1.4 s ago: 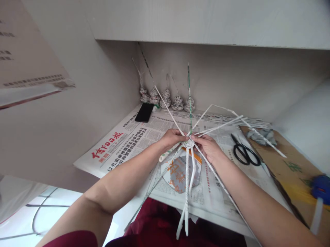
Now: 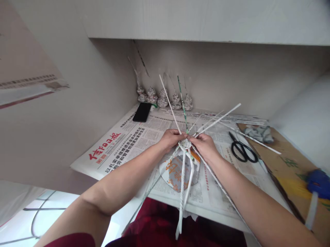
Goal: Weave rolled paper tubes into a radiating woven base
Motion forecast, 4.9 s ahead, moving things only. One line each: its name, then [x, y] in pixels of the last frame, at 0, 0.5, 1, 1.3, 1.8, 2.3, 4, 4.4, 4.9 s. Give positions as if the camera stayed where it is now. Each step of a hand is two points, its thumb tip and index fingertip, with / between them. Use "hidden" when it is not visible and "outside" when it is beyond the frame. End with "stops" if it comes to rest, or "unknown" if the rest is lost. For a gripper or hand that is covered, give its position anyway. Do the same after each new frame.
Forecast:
woven paper-tube base with radiating spokes: [187, 143] [188, 142] [189, 141] [190, 142] [200, 158] [192, 170] [183, 157] [195, 140] [193, 145]
left hand: [191, 135]/[187, 135] [192, 135]/[188, 133] [192, 132]/[188, 131] [194, 135]/[191, 132] [201, 152]/[204, 151] [184, 166]/[198, 169] [190, 157]/[184, 154] [198, 135]/[192, 134] [196, 139]/[190, 138]

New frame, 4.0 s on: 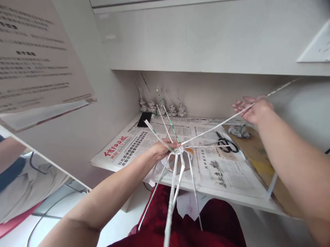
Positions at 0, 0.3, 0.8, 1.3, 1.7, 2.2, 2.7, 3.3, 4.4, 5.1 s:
woven paper-tube base with radiating spokes: [179, 149] [187, 137] [187, 141] [186, 144] [186, 144] [186, 144] [184, 141] stops
left hand: [183, 145]/[179, 145] [189, 132]/[185, 132] [188, 136]/[184, 136] [189, 135]/[185, 137] [189, 136]/[183, 137] [190, 137]/[182, 138] [187, 135]/[180, 135] stops
right hand: [258, 91]/[241, 101] [207, 124]/[208, 135] [186, 135]/[189, 137] [186, 136]/[188, 138] [189, 136]/[188, 138] [187, 135]/[188, 137] [186, 136]/[187, 139] [186, 136]/[187, 138] [189, 135]/[192, 136] [188, 135]/[189, 138]

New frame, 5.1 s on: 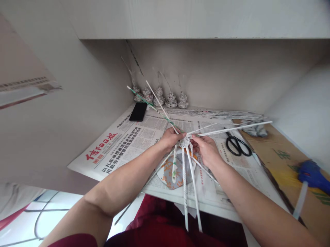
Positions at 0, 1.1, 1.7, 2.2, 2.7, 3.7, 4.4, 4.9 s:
left hand: [190, 135]/[182, 133] [191, 136]/[184, 134] [190, 136]/[183, 135] [187, 137]/[183, 136] [191, 139]/[185, 136] [193, 139]/[191, 136] [190, 141]/[191, 139] [188, 139]/[189, 137]
right hand: [191, 135]/[192, 138] [190, 135]/[192, 137] [193, 138]/[191, 131] [192, 141]/[190, 141] [190, 142]/[189, 141] [192, 136]/[194, 141] [191, 143]/[191, 141] [188, 144]/[191, 144]

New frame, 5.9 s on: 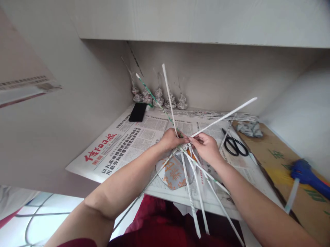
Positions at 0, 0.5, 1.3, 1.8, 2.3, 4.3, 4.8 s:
woven paper-tube base with radiating spokes: [185, 146] [181, 146] [176, 127] [183, 133] [186, 137] [199, 134] [199, 138]
left hand: [190, 142]/[187, 140] [186, 141]/[184, 140] [176, 122]/[171, 123] [185, 127]/[180, 129] [188, 132]/[183, 132] unknown
right hand: [190, 138]/[189, 140] [185, 142]/[186, 139] [192, 137]/[193, 121] [187, 128]/[184, 132] [187, 129]/[188, 134] [198, 129]/[198, 132] [195, 132]/[198, 134]

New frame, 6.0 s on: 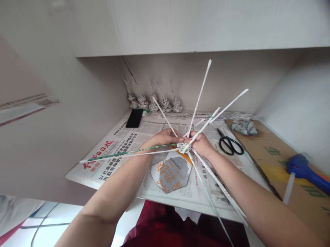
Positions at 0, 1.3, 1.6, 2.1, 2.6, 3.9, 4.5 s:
woven paper-tube base with radiating spokes: [184, 147] [181, 147] [181, 146] [182, 146] [181, 156] [182, 152] [182, 148]
left hand: [185, 142]/[181, 139] [181, 143]/[180, 142] [182, 141]/[180, 141] [185, 141]/[181, 139] [185, 154]/[183, 151] [183, 148]/[185, 146] [182, 144]/[183, 142]
right hand: [182, 140]/[183, 140] [181, 139]/[183, 139] [182, 139]/[184, 139] [184, 136]/[187, 142] [196, 130]/[199, 127] [207, 125]/[205, 128] [192, 133]/[189, 130]

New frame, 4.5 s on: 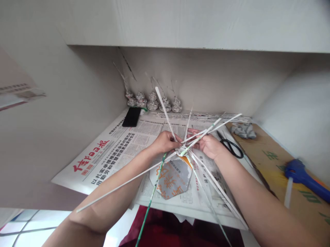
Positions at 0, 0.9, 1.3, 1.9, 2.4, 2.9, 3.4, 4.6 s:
woven paper-tube base with radiating spokes: [183, 150] [182, 147] [181, 147] [183, 146] [182, 144] [181, 140] [181, 143] [183, 144]
left hand: [182, 146]/[184, 144] [182, 141]/[180, 140] [178, 142]/[184, 140] [185, 141]/[181, 141] [183, 141]/[181, 140] [181, 137]/[180, 137] [181, 138]/[180, 137] [186, 139]/[183, 139]
right hand: [193, 135]/[190, 131] [182, 141]/[184, 143] [184, 136]/[184, 142] [184, 141]/[184, 139] [186, 138]/[186, 139] [185, 136]/[188, 138] [183, 140]/[183, 140] [182, 140]/[185, 139]

